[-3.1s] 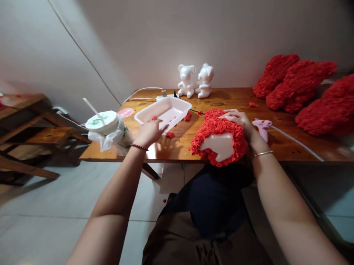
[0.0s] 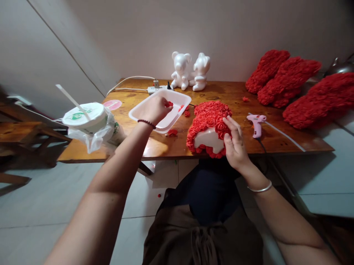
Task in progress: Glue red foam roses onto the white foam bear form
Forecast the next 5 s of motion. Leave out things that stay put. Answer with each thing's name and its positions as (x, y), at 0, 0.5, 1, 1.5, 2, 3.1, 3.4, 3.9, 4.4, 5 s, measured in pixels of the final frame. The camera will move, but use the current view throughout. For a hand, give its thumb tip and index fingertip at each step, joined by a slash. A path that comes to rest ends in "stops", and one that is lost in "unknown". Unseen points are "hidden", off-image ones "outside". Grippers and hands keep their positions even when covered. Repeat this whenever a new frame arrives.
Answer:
foam bear partly covered in red roses: (210, 129) (212, 116) stops
pink hot glue gun: (257, 123) (257, 123) (259, 122) (255, 117) (284, 125) (258, 140) (253, 140) stops
red foam rose: (169, 105) (171, 130) (190, 142) (234, 150) (232, 146) (230, 152) (230, 152) (230, 152) (230, 152) (233, 153)
left hand: (172, 109)/(169, 110) (173, 133)/(170, 133) (194, 147)/(190, 147) (236, 153)/(233, 151) (234, 146)/(230, 144) (231, 154)/(227, 153) (230, 153)/(226, 153) (231, 154)/(226, 153) (231, 153)/(226, 153) (235, 154)/(232, 152)
right hand: (226, 136)/(223, 119) (231, 120)/(225, 108) (254, 126)/(257, 115) (253, 125)/(257, 124) (276, 134)/(274, 133) (254, 145)/(254, 144) (253, 146)/(251, 144) stops

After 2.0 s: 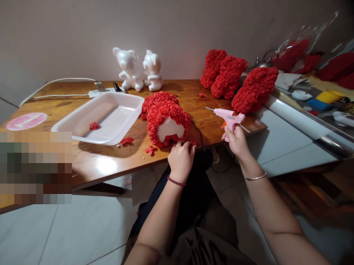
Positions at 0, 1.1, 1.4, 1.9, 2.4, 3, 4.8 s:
pink hot glue gun: (229, 118) (213, 134) (209, 135) (207, 135) (207, 135) (208, 136) (213, 114)
red foam rose: (193, 145) (192, 152) (191, 152) (192, 152) (192, 152) (195, 152) (195, 152)
left hand: (194, 146)/(191, 144) (193, 153)/(190, 153) (192, 153)/(189, 153) (192, 153)/(189, 154) (193, 153)/(189, 154) (196, 153)/(194, 152) (196, 153)/(194, 152)
right hand: (224, 126)/(224, 126) (210, 140)/(211, 139) (210, 141)/(209, 140) (209, 141)/(208, 141) (209, 141)/(208, 141) (210, 142)/(209, 141) (210, 121)/(213, 118)

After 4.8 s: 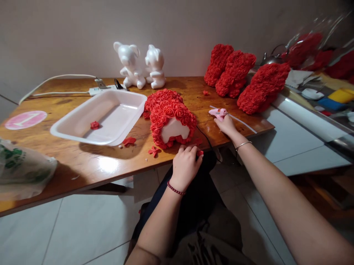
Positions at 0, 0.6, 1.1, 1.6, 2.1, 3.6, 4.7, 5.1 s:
red foam rose: (200, 153) (200, 154) (198, 143) (201, 144) (201, 145) (202, 145) stops
red foam petal piece: (198, 142) (199, 143) (203, 141) (208, 141) (207, 142) hidden hidden hidden
left hand: (202, 154)/(199, 153) (202, 155)/(199, 153) (199, 148)/(197, 141) (203, 147)/(200, 144) (202, 147)/(200, 147) (201, 145)/(198, 147) (204, 151)/(204, 146) (203, 152)/(204, 147)
right hand: (215, 120)/(218, 117) (200, 141)/(200, 138) (204, 142)/(204, 144) (206, 143)/(205, 144) (207, 143)/(206, 144) (205, 145)/(204, 145) (207, 146)/(204, 145) (208, 149)/(205, 147)

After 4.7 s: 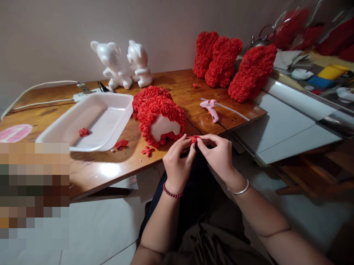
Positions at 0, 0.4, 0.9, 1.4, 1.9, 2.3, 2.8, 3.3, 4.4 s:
red foam rose: (194, 140) (195, 139) (195, 140) (193, 141) (194, 142) (191, 145) (187, 143) (184, 143) (159, 121)
left hand: (194, 145)/(194, 141) (194, 146)/(194, 141) (193, 147)/(194, 145) (194, 145)/(192, 142) (195, 150)/(190, 137) (195, 149)/(192, 139) (188, 144)/(184, 141) (183, 143)/(182, 146) (160, 128)/(161, 125)
right hand: (198, 140)/(195, 139) (199, 142)/(196, 141) (201, 134)/(195, 139) (195, 136)/(191, 139) (194, 137)/(189, 141) (192, 138)/(189, 142) (202, 144)/(189, 140) (196, 152)/(191, 134) (143, 95)/(142, 101)

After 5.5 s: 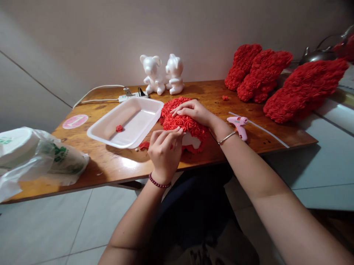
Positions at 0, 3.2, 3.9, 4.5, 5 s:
foam bear partly covered in red roses: (184, 124) (179, 131) (179, 131) (184, 129) (184, 129)
red foam rose: hidden (150, 116) (178, 160) (179, 148) (176, 142)
left hand: (182, 135)/(183, 134) (145, 114)/(147, 112) (175, 158)/(178, 156) (178, 154)/(175, 149) (175, 148)/(177, 151)
right hand: (177, 114)/(173, 118) (186, 115)/(179, 110) (177, 136)/(171, 117) (172, 105)/(168, 104) (168, 119)/(167, 123)

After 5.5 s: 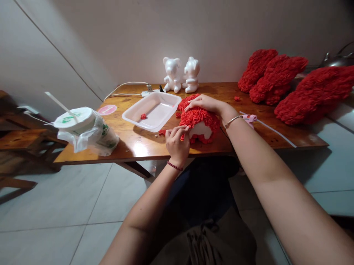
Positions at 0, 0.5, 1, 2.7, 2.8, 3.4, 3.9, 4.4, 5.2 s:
foam bear partly covered in red roses: (199, 120) (199, 120) (198, 119) (196, 118) (197, 118) (222, 119) (220, 126) (209, 122) (204, 111)
left hand: (189, 129)/(190, 132) (189, 127)/(189, 125) (189, 127)/(188, 128) (185, 142)/(171, 127) unknown
right hand: (187, 108)/(185, 111) (188, 107)/(186, 111) (190, 107)/(185, 111) (217, 118)/(222, 104) (208, 131)/(221, 114) (226, 139)/(242, 124) (220, 144)/(243, 126) (210, 139)/(228, 125) (232, 113)/(222, 111)

